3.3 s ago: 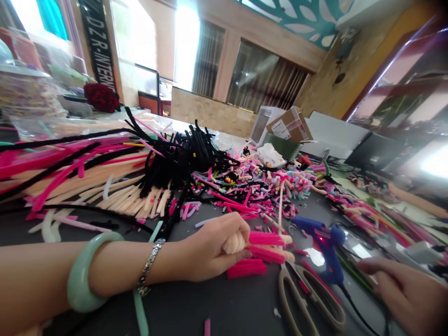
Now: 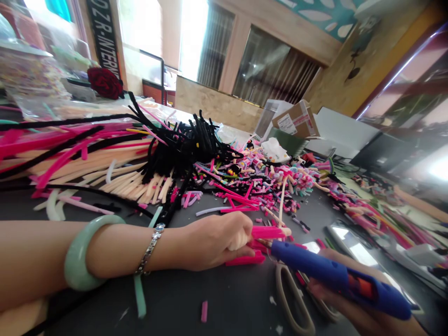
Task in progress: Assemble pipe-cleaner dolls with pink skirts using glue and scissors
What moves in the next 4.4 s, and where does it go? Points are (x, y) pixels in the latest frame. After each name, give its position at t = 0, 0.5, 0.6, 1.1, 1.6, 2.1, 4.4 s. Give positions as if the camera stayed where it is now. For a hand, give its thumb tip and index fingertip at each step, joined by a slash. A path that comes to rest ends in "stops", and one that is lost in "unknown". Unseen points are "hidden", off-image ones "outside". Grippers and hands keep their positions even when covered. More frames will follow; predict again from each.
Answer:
pipe-cleaner doll with pink skirt: (260, 237) (260, 234) (260, 234) (260, 234) (257, 229) (256, 228) (247, 222)
blue hot glue gun: (335, 273) (334, 271) (334, 272) (336, 265) (348, 258) (355, 224) (307, 219)
left hand: (250, 251)/(248, 238) (251, 248)/(246, 234) (251, 248)/(246, 234) (249, 247)/(246, 232) (250, 235)/(244, 223) (250, 230)/(243, 219) (244, 220)/(241, 215)
right hand: (308, 284)/(309, 276) (309, 284)/(306, 276) (310, 285)/(305, 273) (315, 281)/(316, 279) (327, 278)/(333, 281) (333, 229)/(335, 228) unknown

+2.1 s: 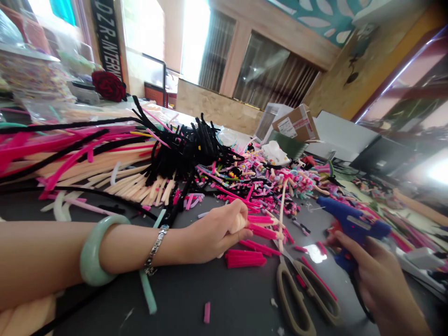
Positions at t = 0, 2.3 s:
pipe-cleaner doll with pink skirt: (258, 230) (249, 224)
blue hot glue gun: (354, 227) (308, 221)
left hand: (251, 232)/(244, 221) (246, 222)/(242, 217)

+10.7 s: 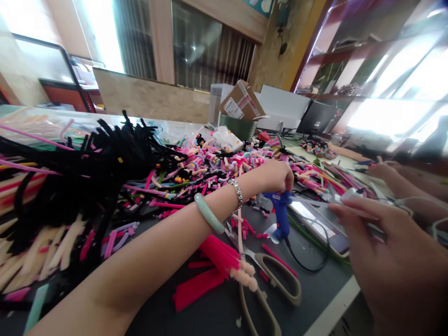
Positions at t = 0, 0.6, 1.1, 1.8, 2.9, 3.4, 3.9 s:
pipe-cleaner doll with pink skirt: (221, 256) (221, 256) (221, 256) (221, 256) (192, 249) (190, 252) (183, 250)
blue hot glue gun: (281, 207) (282, 207) (281, 209) (280, 206) (272, 212) (268, 239) (273, 251)
long translucent glue stick: (354, 203) (360, 222) (360, 222) (345, 223) (349, 217) (344, 243) (386, 280)
left hand: (278, 188)/(290, 191) (279, 188)/(290, 192) (280, 187)/(290, 192) (251, 176)/(245, 182) (170, 242)/(172, 237) (174, 249)/(167, 241) (173, 248)/(159, 239)
right hand: (334, 210)/(341, 199) (332, 206)/(347, 212) (315, 202)/(325, 205) (270, 220)/(288, 227) (262, 239)/(259, 232) (257, 268)/(257, 266) (259, 281)/(256, 278)

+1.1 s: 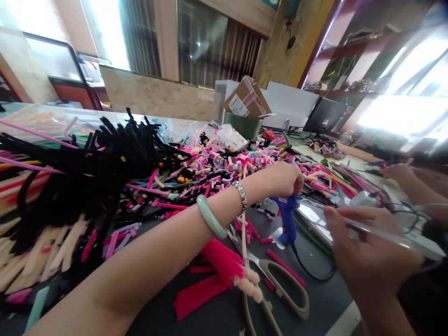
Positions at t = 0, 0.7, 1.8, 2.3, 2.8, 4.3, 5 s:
pipe-cleaner doll with pink skirt: (224, 260) (224, 260) (194, 256) (191, 260) (184, 258) (186, 269) (186, 277)
blue hot glue gun: (288, 213) (286, 209) (280, 218) (275, 248) (281, 262) (313, 219) (310, 177)
long translucent glue stick: (378, 233) (358, 231) (369, 230) (364, 260) (419, 309) (429, 254) (360, 205)
left hand: (287, 190)/(297, 195) (257, 178)/(250, 184) (171, 247)/(173, 242) (175, 255)/(168, 245) (173, 255)/(159, 244) (174, 242)/(162, 245) (172, 247)/(162, 255)
right hand: (327, 208)/(337, 211) (275, 224)/(294, 232) (268, 248)/(264, 238) (263, 279)/(262, 275) (265, 296)/(261, 290) (298, 240)/(290, 238) (302, 185)/(299, 184)

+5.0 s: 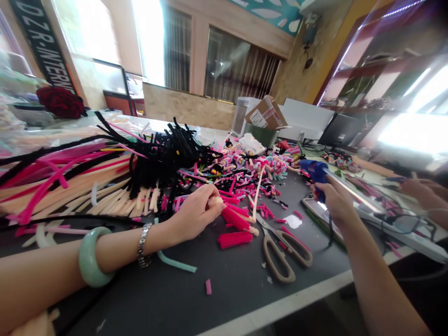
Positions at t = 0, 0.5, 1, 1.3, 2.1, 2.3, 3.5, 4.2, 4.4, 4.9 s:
blue hot glue gun: (316, 174) (325, 171) (326, 164) (324, 163) (319, 166) (318, 166) (347, 164) (278, 220) (275, 218) (274, 219)
long translucent glue stick: (354, 194) (298, 188) (291, 193) (291, 197) (288, 198) (288, 199) hidden (319, 221) stops
left hand: (221, 202)/(216, 206) (220, 203)/(215, 206) (219, 204)/(216, 207) (220, 205)/(217, 206) (221, 205)/(217, 207) (222, 206)/(217, 206) (223, 207)/(222, 203) (215, 212)/(222, 205) stops
right hand: (310, 179)/(308, 179) (319, 182)/(331, 169) (323, 180)/(337, 164) (323, 182)/(338, 168) (324, 184)/(327, 174) (323, 185)/(326, 173) (320, 182)/(314, 179) (275, 236)/(260, 217) (272, 234)/(261, 215) (269, 233)/(263, 223)

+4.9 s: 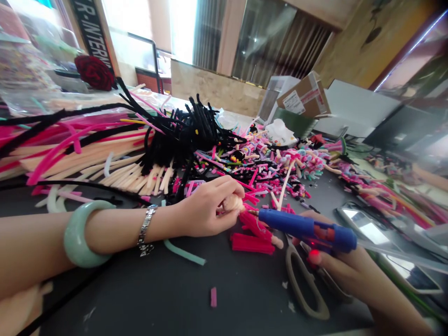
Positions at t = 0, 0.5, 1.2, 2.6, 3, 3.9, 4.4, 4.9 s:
blue hot glue gun: (311, 231) (312, 233) (314, 234) (322, 238) (323, 237) (319, 229) stops
long translucent glue stick: (400, 254) (400, 257) (398, 260) (405, 259) (407, 258) (403, 246) stops
right hand: (303, 249)/(291, 231) (302, 251)/(294, 237) (304, 253)/(301, 242) (311, 256)/(298, 235) (309, 254)/(302, 236) (310, 241)/(305, 229) (310, 241)/(304, 228) (308, 241)/(305, 235)

